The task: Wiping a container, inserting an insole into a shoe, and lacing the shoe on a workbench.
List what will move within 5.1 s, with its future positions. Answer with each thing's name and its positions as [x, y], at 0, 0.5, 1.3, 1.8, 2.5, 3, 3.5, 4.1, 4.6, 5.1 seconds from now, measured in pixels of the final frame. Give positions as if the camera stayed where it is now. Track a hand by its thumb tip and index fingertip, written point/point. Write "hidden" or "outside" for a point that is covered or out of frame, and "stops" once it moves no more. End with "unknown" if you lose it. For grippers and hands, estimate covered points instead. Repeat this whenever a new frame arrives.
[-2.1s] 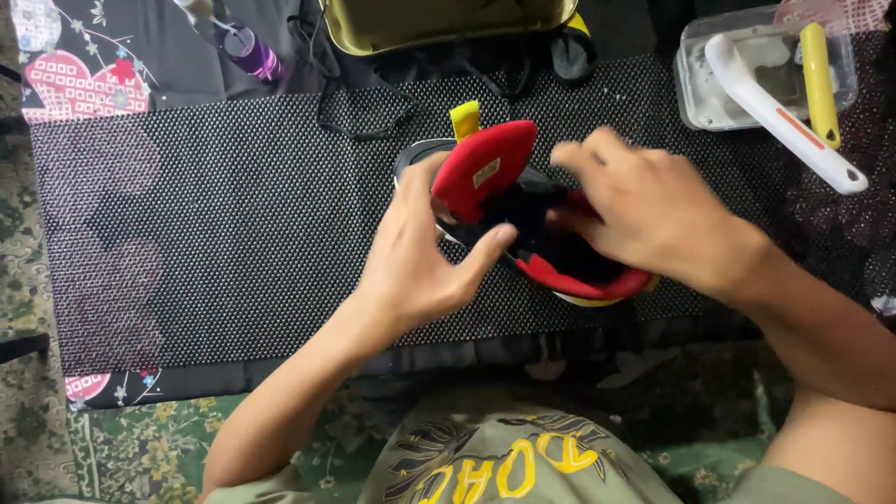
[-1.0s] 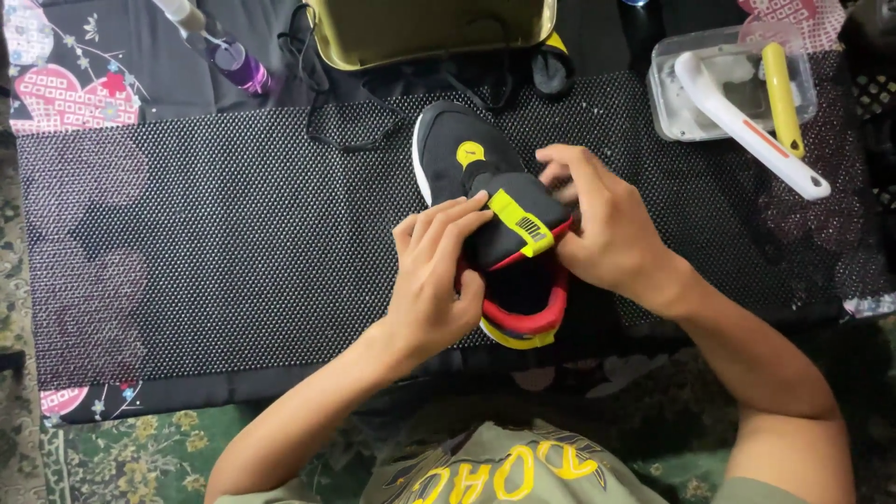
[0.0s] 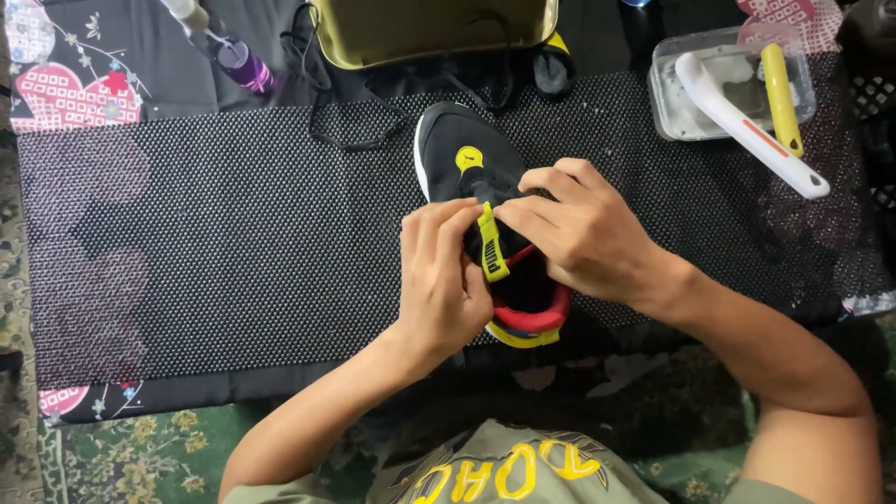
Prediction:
black shoelace: [350, 126] [350, 126] [350, 126] [350, 126] [350, 126] [413, 63] [395, 104] [424, 107] [440, 103] [399, 105]
left hand: [459, 265]/[488, 212] [467, 279]/[516, 208] [473, 257]/[444, 218] [464, 237]/[439, 214] [429, 133]/[413, 137] [387, 99]/[384, 88] [429, 145]/[441, 122] [311, 97]/[300, 138] [395, 112]/[387, 92] [492, 214]/[450, 150]
right hand: [556, 207]/[499, 213] [553, 229]/[524, 215] [511, 268]/[518, 227] [515, 260]/[489, 230] [522, 123]/[528, 120] [485, 85]/[494, 87] [448, 97]/[452, 83] unknown

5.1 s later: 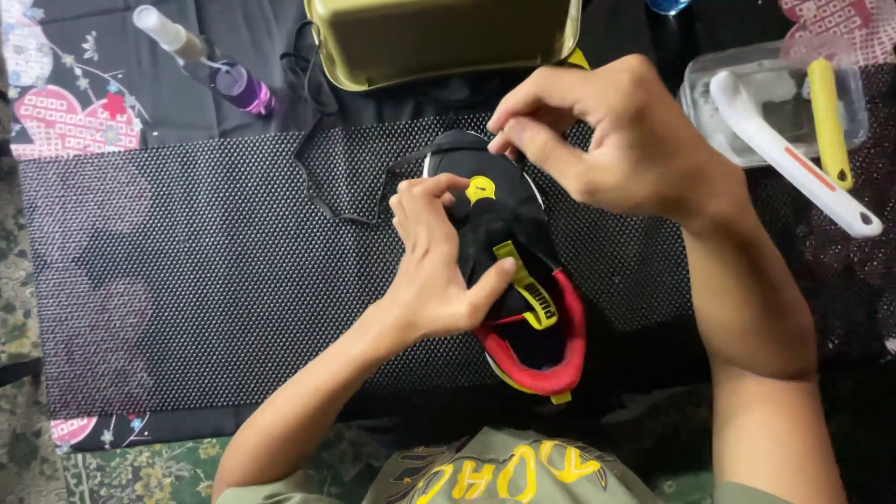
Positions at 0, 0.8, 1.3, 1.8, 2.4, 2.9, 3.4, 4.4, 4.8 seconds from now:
black shoelace: [406, 162] [373, 169] [372, 167] [364, 175] [371, 175] [369, 178] [369, 178] [378, 177] [380, 180]
left hand: [507, 261]/[462, 190] [468, 243]/[425, 194] [460, 238]/[429, 200] [459, 251]/[450, 244] [455, 247]/[443, 242] [457, 241]/[453, 234] [456, 234]/[452, 229] [458, 231]/[451, 220] [454, 229]/[453, 211]
right hand: [506, 136]/[495, 132] [464, 204]/[460, 187] [470, 212]/[452, 200] [465, 212]/[452, 203] [458, 220]/[443, 162] [455, 214]/[470, 214] [459, 212]/[474, 216] [476, 242]/[472, 196] [476, 237]/[472, 189]

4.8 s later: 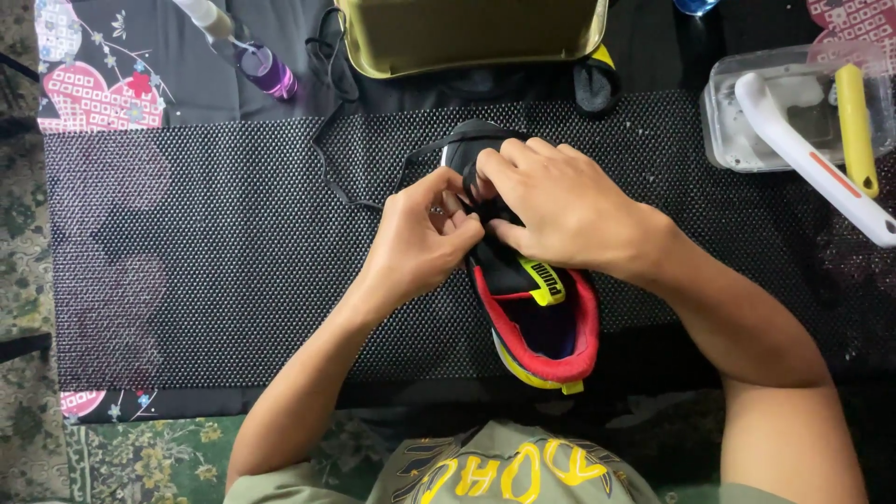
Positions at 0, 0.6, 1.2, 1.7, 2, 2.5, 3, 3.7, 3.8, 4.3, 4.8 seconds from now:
left hand: [473, 219]/[473, 200] [477, 211]/[480, 195] [473, 208]/[470, 210] [479, 243]/[468, 214] [471, 226]/[463, 219] [468, 221]/[461, 198] [468, 222]/[482, 198] [464, 218]/[465, 218] stops
right hand: [494, 229]/[493, 180] [491, 230]/[494, 192] [493, 216]/[505, 203] [486, 201]/[495, 201] [475, 197]/[490, 198] [482, 205]/[487, 205] [491, 237]/[497, 184] [493, 233]/[507, 199] [488, 232]/[503, 198] [482, 229]/[503, 199] [496, 221]/[497, 195]

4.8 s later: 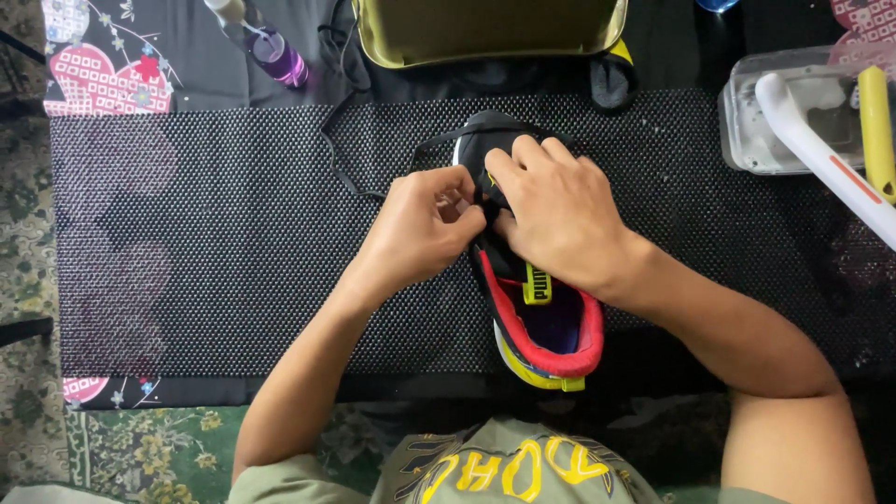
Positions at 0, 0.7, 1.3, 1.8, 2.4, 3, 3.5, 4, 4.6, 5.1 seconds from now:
black shoelace: [423, 144] [423, 143] [424, 143] [428, 140] [429, 138] [452, 134] [498, 199] [534, 250] [509, 237] [550, 246]
left hand: [476, 212]/[472, 213] [478, 208]/[482, 193] [482, 208]/[479, 211] [482, 207]/[478, 203] [479, 210]/[479, 194] [478, 217]/[481, 194] [462, 213]/[465, 192] [474, 215]/[480, 170] [469, 219]/[471, 184] [477, 217]/[476, 184]
right hand: [505, 217]/[508, 190] [503, 209]/[501, 181] [495, 192]/[510, 224] [498, 190]/[508, 222] [508, 239]/[528, 242] [564, 328]/[603, 330] unknown

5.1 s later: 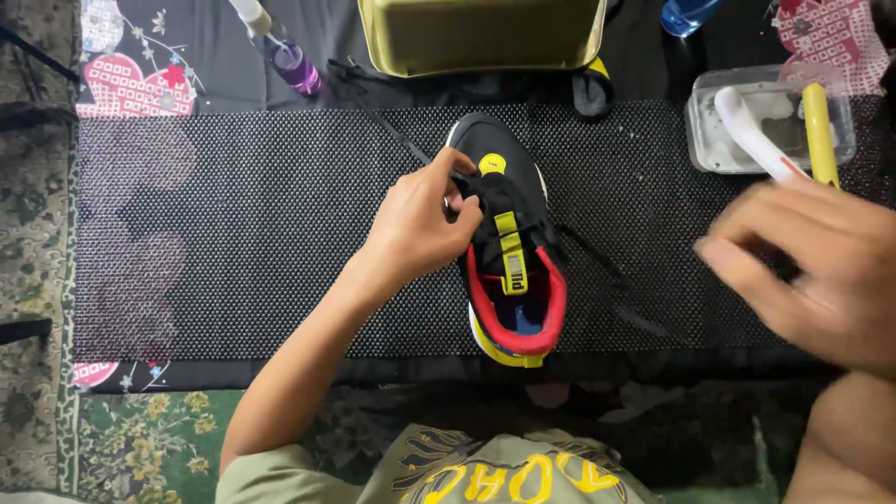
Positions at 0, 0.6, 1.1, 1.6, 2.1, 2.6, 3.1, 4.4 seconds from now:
black shoelace: [539, 230] [422, 149] [460, 108] [529, 108] [520, 98] [479, 94] [480, 122] [460, 156]
left hand: [474, 203]/[473, 176] [464, 204]/[462, 180] [468, 204]/[466, 178] [482, 190]/[466, 169] [566, 117]/[568, 140] [528, 84]/[538, 108] [488, 175]/[471, 152] [517, 255]/[517, 203]
right hand: [701, 247]/[730, 266] [373, 71]/[376, 68] outside/[481, 8] [631, 54]/[609, 29] [592, 109]/[597, 55] [532, 153]/[543, 161] [516, 171]/[539, 171] [531, 185]/[544, 183]

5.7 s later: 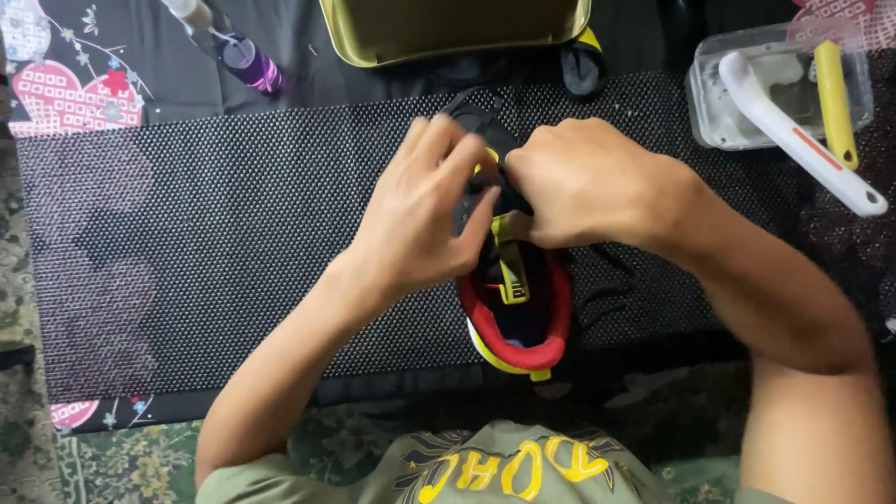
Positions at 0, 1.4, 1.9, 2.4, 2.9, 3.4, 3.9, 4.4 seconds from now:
black shoelace: [493, 203] [515, 215] [513, 218] [512, 219] [523, 216] [435, 120] [434, 114] [453, 102]
left hand: [491, 196]/[491, 177] [502, 203]/[503, 187] [494, 210]/[501, 186] [501, 215]/[508, 186] [505, 201]/[508, 178] [509, 176]/[497, 186] [509, 187]/[494, 183] [506, 222]/[492, 192]
right hand: [514, 223]/[542, 195] [528, 200]/[536, 197] [531, 191]/[533, 195] [535, 195]/[532, 197] [522, 191]/[537, 192] [525, 190]/[540, 192] stops

